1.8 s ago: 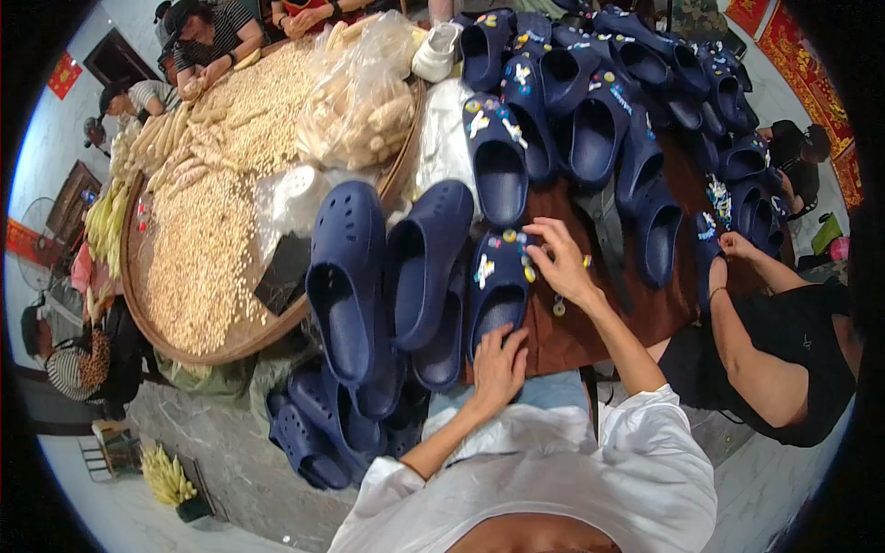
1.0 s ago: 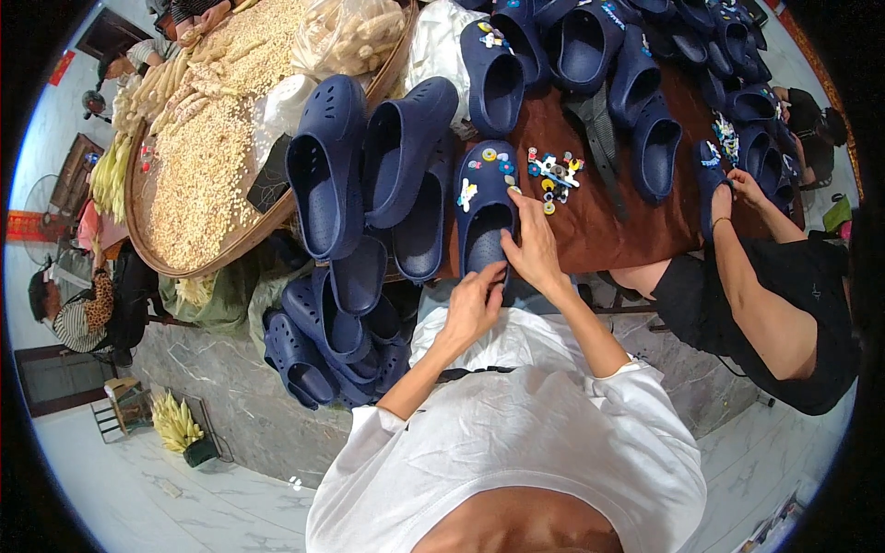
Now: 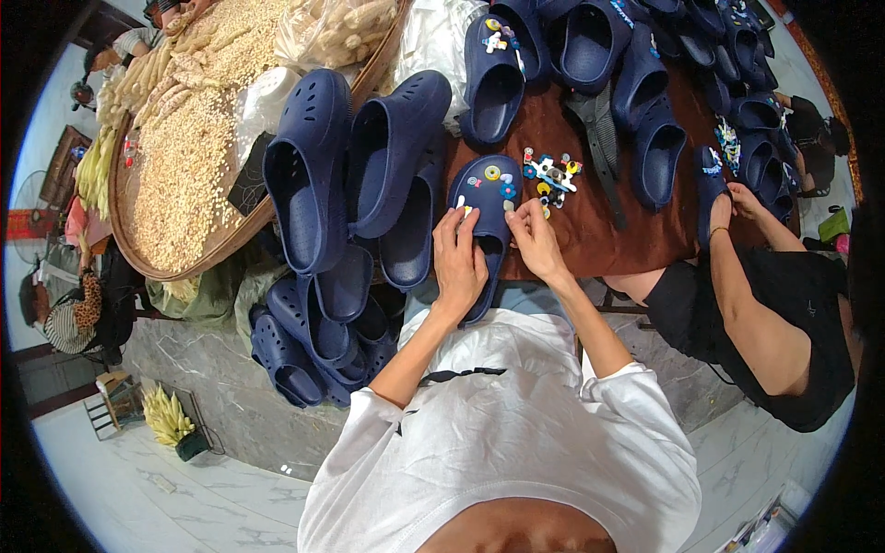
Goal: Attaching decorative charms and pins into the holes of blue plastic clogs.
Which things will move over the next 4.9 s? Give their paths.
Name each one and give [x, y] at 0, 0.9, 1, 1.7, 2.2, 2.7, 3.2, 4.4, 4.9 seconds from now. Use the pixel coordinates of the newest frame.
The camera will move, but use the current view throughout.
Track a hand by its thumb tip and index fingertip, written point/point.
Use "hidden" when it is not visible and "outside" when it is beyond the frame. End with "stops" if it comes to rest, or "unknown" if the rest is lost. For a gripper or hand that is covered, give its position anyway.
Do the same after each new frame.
white rabbit charm: [462, 206] [462, 206] [459, 221] [472, 229] [536, 197] hidden hidden hidden hidden
small pink and blue charm: [474, 181] [474, 181] [474, 181] [474, 181] [474, 181] [474, 181] hidden [558, 179] hidden
yellow ring charm: [492, 173] [492, 173] [492, 173] [492, 173] [492, 173] [492, 173] [492, 173] [492, 173] [521, 194]
left hand: [473, 248]/[473, 210] [470, 247]/[488, 243] [451, 238]/[481, 234] [454, 240]/[467, 233] [443, 236]/[464, 233] [486, 224]/[493, 214] [488, 236]/[493, 210] [483, 232]/[497, 211] [478, 230]/[496, 207]
right hand: [506, 215]/[518, 217] [470, 202]/[463, 190] [465, 215]/[457, 205] [462, 246]/[469, 226] [520, 195]/[529, 190] [522, 187]/[526, 176] [494, 206]/[497, 190] [553, 178]/[560, 180] [513, 198]/[526, 184]

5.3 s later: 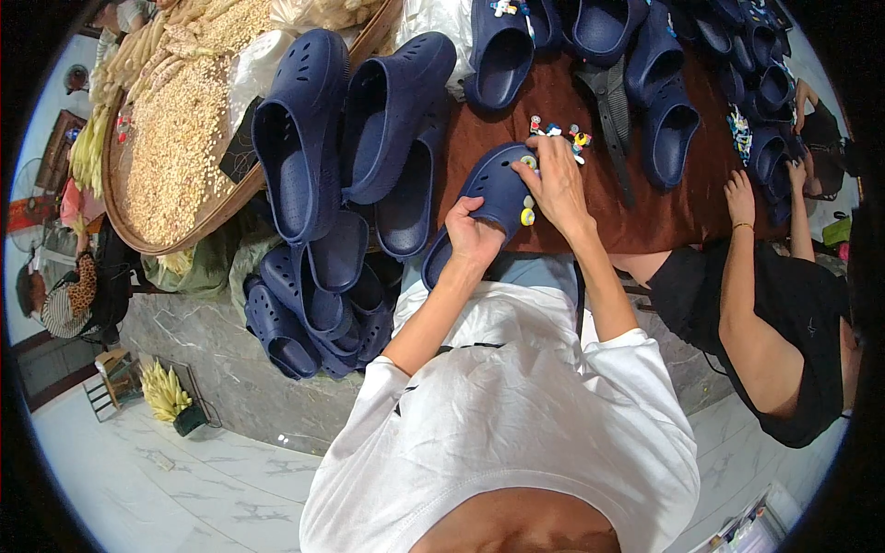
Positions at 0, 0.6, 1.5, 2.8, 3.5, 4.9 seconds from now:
round yellow charm: [527, 217] [527, 217] [527, 217] hidden hidden [530, 193]
round grey charm: [528, 202] [528, 202] [528, 202] [525, 185] [530, 181] hidden
right hand: [517, 165]/[534, 145] [523, 159]/[533, 139] [533, 169]/[550, 170] [513, 182]/[539, 198] [524, 181]/[536, 191] [510, 189]/[529, 204]

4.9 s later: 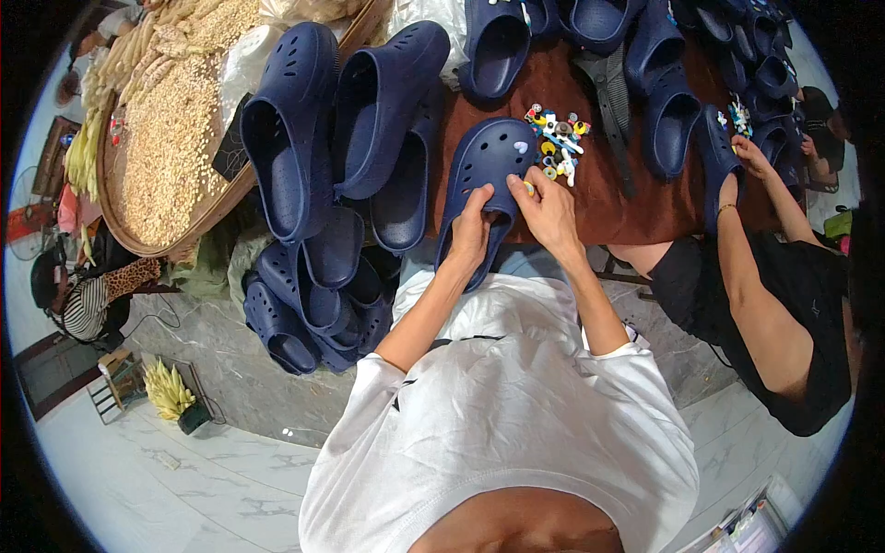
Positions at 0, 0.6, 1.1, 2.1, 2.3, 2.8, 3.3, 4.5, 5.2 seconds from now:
navy blue clog: [485, 184] [488, 182] [489, 182] [491, 183] [489, 182] [522, 113] outside outside outside
navy blue clog: [495, 41] [495, 41] [495, 41] [495, 41] [495, 41] [495, 41] [495, 41] [505, 123] [487, 179]
round yellow charm: [528, 188] [548, 170] hidden hidden hidden hidden hidden hidden hidden
white and yellow charm: hidden hidden hidden hidden hidden hidden hidden [548, 116] [514, 155]
left hand: [486, 186]/[490, 183] [484, 180]/[490, 168] [479, 188]/[495, 155] [470, 175]/[486, 156] [458, 174]/[483, 156] [484, 182]/[519, 171] [482, 197]/[486, 179] [468, 205]/[476, 197] [503, 190]/[507, 179]
right hand: [508, 180]/[528, 195] [551, 161]/[564, 165] [505, 142]/[533, 126] [533, 196]/[541, 176] [490, 254]/[521, 188] [542, 174]/[564, 133] outside [536, 140]/[546, 135] [520, 168]/[536, 165]

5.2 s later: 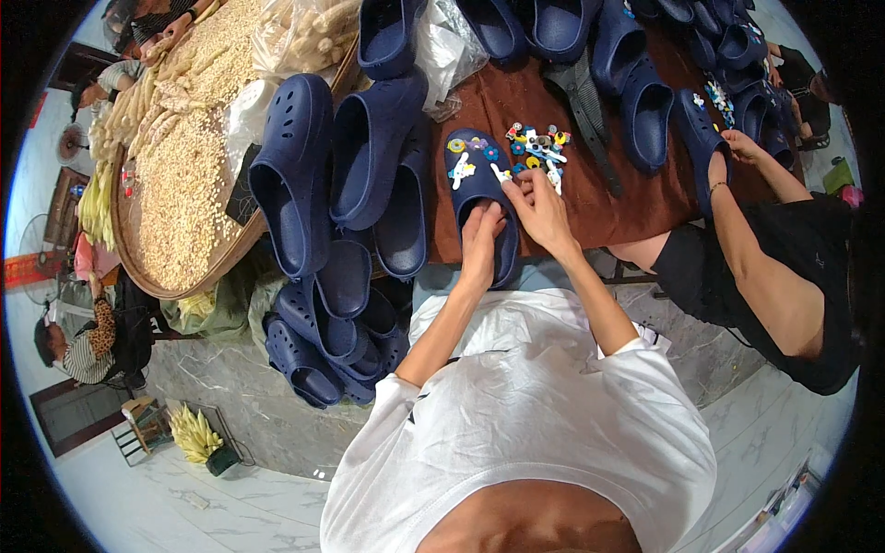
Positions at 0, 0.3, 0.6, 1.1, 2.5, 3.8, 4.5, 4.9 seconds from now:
yellow ring charm: [456, 145] [456, 145] [456, 145] [456, 145] [456, 145] [456, 145] [456, 145] [472, 157]
left hand: [495, 208]/[498, 197] [489, 198]/[497, 196] [487, 206]/[493, 216] [489, 202]/[490, 195] [484, 208]/[478, 209] [479, 219]/[486, 197] [485, 210]/[486, 197] [486, 219]/[489, 201]
right hand: [507, 185]/[523, 180] [498, 193]/[518, 189] [507, 190]/[517, 189] [532, 165]/[531, 155] [480, 165]/[505, 154] [476, 162]/[491, 153] [523, 145]/[535, 143] [465, 167]/[468, 150]

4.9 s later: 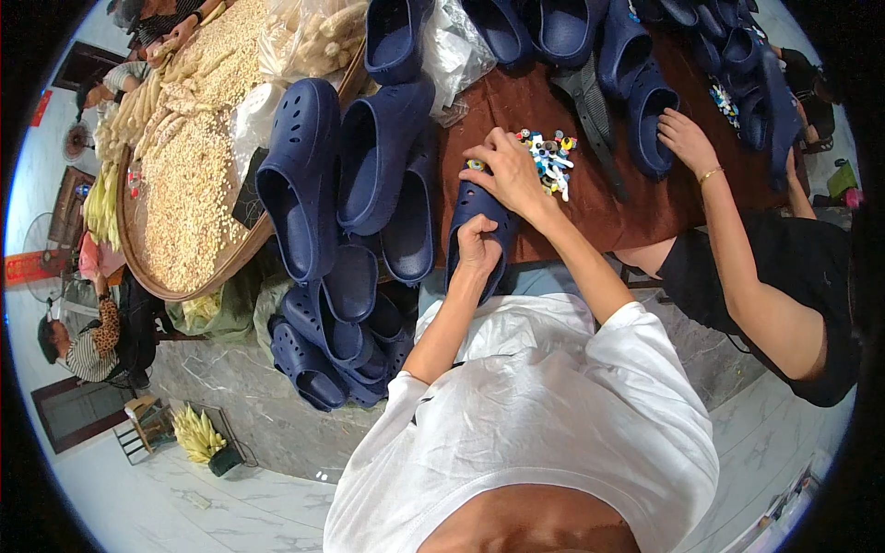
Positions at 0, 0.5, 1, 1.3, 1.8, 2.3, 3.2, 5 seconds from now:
navy blue clog: [481, 221] [479, 214] [481, 200] [493, 173] [503, 82] [461, 48] [470, 65] [470, 65]
navy blue clog: hidden outside outside outside outside outside outside [484, 213]
yellow ring charm: [474, 165] [508, 154] hidden hidden hidden hidden hidden hidden
left hand: [489, 225]/[492, 207] [484, 223]/[491, 194] [480, 194]/[491, 181] [479, 166]/[494, 154] [467, 206]/[472, 188] [481, 209]/[480, 191] [484, 213]/[482, 194] [476, 257]/[462, 229]
right hand: [467, 172]/[471, 155] [497, 154]/[509, 150] [508, 237]/[522, 211] [507, 231]/[522, 201] [527, 107]/[538, 94] [480, 61]/[499, 47] outside/[522, 10] [534, 220]/[538, 206]

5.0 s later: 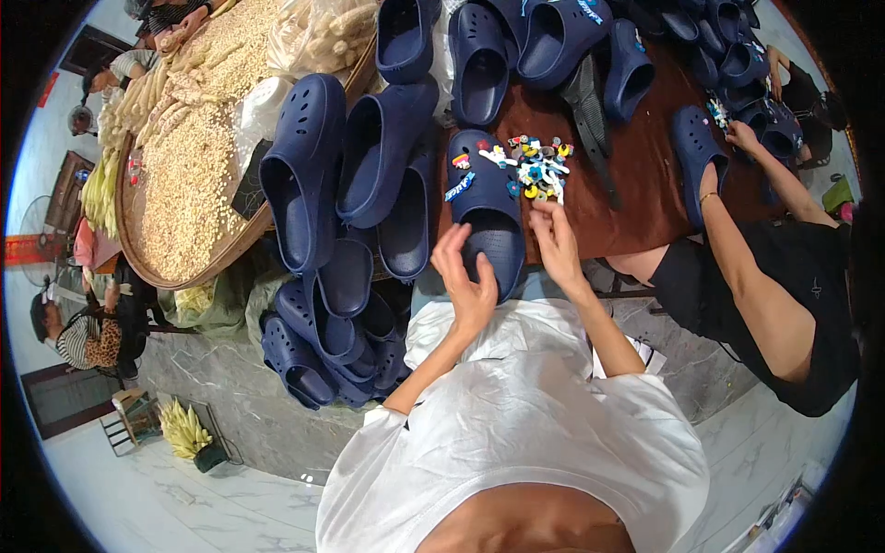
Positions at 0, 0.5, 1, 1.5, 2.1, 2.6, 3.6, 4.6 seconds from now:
blue lettering charm: [459, 187] [459, 187] [459, 187] [459, 195] [464, 174] [528, 163] hidden hidden
left hand: [474, 253]/[461, 224] [495, 194]/[500, 190] [499, 212]/[495, 204] [472, 217]/[479, 205] [471, 218]/[477, 206] [495, 208]/[496, 194] [508, 221]/[501, 221] [507, 221]/[496, 218]
right hand: [532, 221]/[536, 207] [505, 184]/[523, 184] [531, 184]/[536, 175] [470, 206]/[472, 188] [480, 176]/[488, 173] [521, 169]/[532, 155] [510, 159]/[512, 141] [487, 149]/[498, 144]

